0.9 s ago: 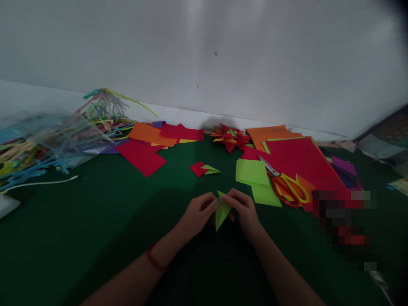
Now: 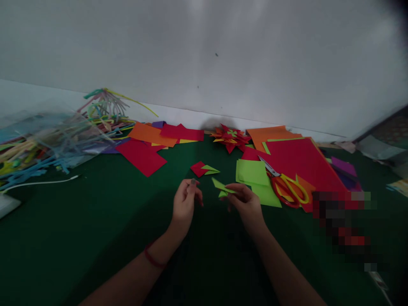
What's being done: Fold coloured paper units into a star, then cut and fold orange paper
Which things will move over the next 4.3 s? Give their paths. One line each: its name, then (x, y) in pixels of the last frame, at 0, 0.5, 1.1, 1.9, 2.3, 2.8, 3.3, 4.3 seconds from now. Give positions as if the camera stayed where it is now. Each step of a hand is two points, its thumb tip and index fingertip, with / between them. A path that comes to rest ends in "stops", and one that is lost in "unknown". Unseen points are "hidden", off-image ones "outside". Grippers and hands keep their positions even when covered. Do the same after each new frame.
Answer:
folded green paper unit: (222, 189) (212, 189) (224, 204) (220, 204) (221, 204) (221, 204) (222, 208) (221, 210)
left hand: (195, 179)/(199, 185) (213, 192)/(213, 195) (221, 201)/(223, 209) (214, 196)/(212, 206) (216, 197)/(215, 207) (218, 198)/(217, 205) stops
right hand: (226, 194)/(226, 188) (226, 194)/(223, 182) (222, 199)/(221, 203) (219, 194)/(224, 203) (221, 192)/(223, 200) (222, 193)/(221, 198) (223, 193)/(220, 197) (227, 194)/(220, 189)

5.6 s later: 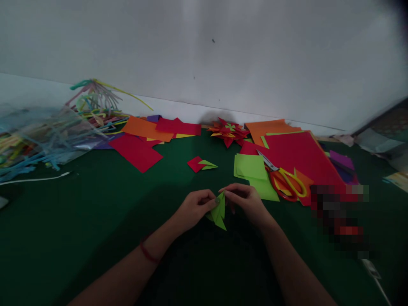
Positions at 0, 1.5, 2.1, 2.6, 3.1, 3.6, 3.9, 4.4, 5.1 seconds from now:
folded green paper unit: (219, 211) (217, 208) (217, 209) (213, 212) (209, 211) (210, 212) (209, 209) (213, 202) (227, 182)
left hand: (219, 201)/(217, 207) (217, 198)/(217, 204) (217, 200)/(216, 204) (218, 197)/(221, 199) (214, 193)/(215, 202) (215, 195)/(216, 204) (213, 196)/(212, 203) (213, 196)/(212, 204) (194, 168)/(199, 162)
right hand: (225, 193)/(220, 192) (224, 190)/(218, 189) (223, 191)/(219, 190) (221, 193)/(216, 192) (220, 191)/(213, 192) (218, 191)/(218, 196) (216, 189)/(217, 195) (219, 187)/(218, 189) (235, 177)/(234, 179)

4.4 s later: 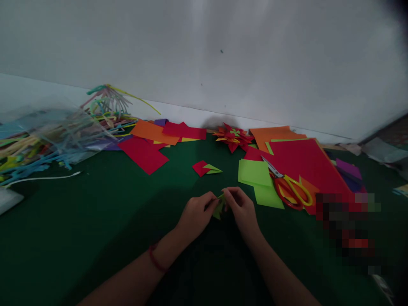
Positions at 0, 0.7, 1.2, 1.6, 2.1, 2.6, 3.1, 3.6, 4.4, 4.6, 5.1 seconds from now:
folded green paper unit: (219, 207) (232, 187) (238, 178) (239, 160) (246, 147) (244, 152) (242, 154) (243, 156) (249, 156) stops
red and green origami piece: (205, 168) (207, 168) (206, 178) (208, 153) (213, 146) (221, 151) (220, 150) (222, 150) (224, 148) (224, 148) (227, 150)
left hand: (218, 200)/(217, 208) (200, 172)/(205, 166) (202, 178)/(198, 172) (207, 157)/(205, 158) (209, 152)/(211, 151) (215, 158)/(218, 156) (215, 157)/(218, 157) (214, 158)/(217, 156) (214, 156)/(215, 155) (215, 155)/(216, 155) (216, 159)/(217, 157)
right hand: (225, 193)/(224, 194) (240, 183)/(239, 185) (244, 182)/(244, 174) (248, 157)/(244, 151) (258, 147)/(258, 144) (249, 152)/(255, 150) (243, 159)/(247, 155) (242, 163)/(241, 158) (244, 165)/(244, 162) stops

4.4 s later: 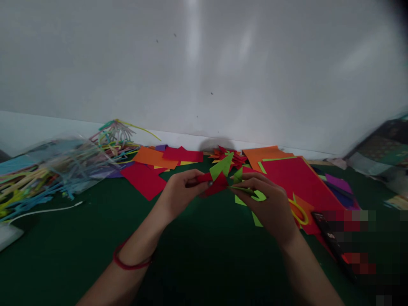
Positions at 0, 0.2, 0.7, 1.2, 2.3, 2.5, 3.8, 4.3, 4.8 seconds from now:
folded green paper unit: (239, 183) (239, 183) (239, 184) (237, 183) (234, 192) (234, 192) (234, 190) (236, 188) (233, 184)
red and green origami piece: (218, 177) (218, 177) (221, 179) (219, 178) (220, 182) (220, 182) (222, 182) (223, 181) (215, 191)
right hand: (236, 191)/(236, 188) (236, 189)/(234, 186) (234, 190)/(234, 188) (237, 185)/(238, 186) (234, 187)/(238, 192) (234, 187)/(237, 191) (232, 190)/(234, 193) (232, 193)/(230, 189) (234, 192)/(224, 185)

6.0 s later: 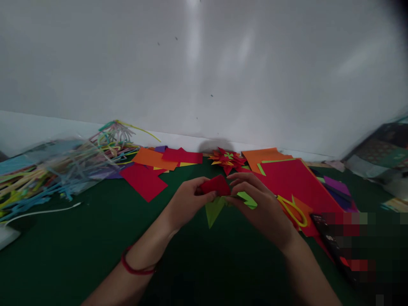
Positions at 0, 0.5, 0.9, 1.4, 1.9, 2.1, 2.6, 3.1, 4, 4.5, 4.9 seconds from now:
folded green paper unit: (229, 201) (232, 198) (232, 188) (233, 188) (233, 190) (230, 193) (228, 197) (230, 199) (227, 205) (224, 198) (224, 196)
red and green origami piece: (214, 194) (214, 192) (215, 190) (214, 189) (213, 188) (209, 191) (207, 193) (210, 195) (209, 202) (207, 197) (207, 195)
left hand: (219, 192)/(219, 188) (216, 190)/(217, 186) (218, 186)/(217, 183) (216, 186)/(216, 183) (215, 187)/(218, 185) (212, 189)/(215, 186) (209, 195)/(212, 193) (212, 192)/(213, 193) (211, 197)/(214, 197) (210, 189)/(211, 191) (209, 187)/(212, 187)
right hand: (232, 198)/(233, 198) (229, 200)/(231, 199) (231, 188)/(231, 188) (229, 188)/(230, 188) (227, 189)/(226, 188) (223, 191)/(222, 191) (219, 195)/(222, 196) (225, 194)/(229, 198) (221, 202)/(229, 205) (227, 193)/(229, 196) (226, 194)/(226, 194)

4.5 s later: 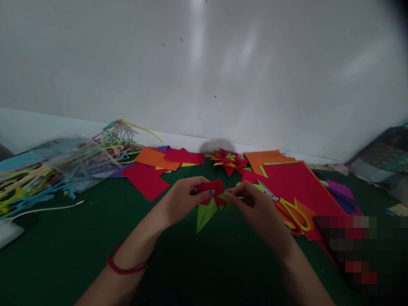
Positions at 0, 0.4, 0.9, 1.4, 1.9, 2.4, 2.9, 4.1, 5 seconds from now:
red and green origami piece: (210, 198) (210, 195) (211, 194) (211, 194) (210, 190) (210, 190) (212, 195) (211, 191) (212, 189)
left hand: (213, 190)/(214, 192) (212, 187)/(215, 188) (214, 187)/(214, 190) (213, 187)/(209, 195) (212, 182)/(211, 187) (210, 182)/(210, 186) (211, 190)/(209, 196) (215, 183)/(214, 189) (224, 193)/(220, 177)

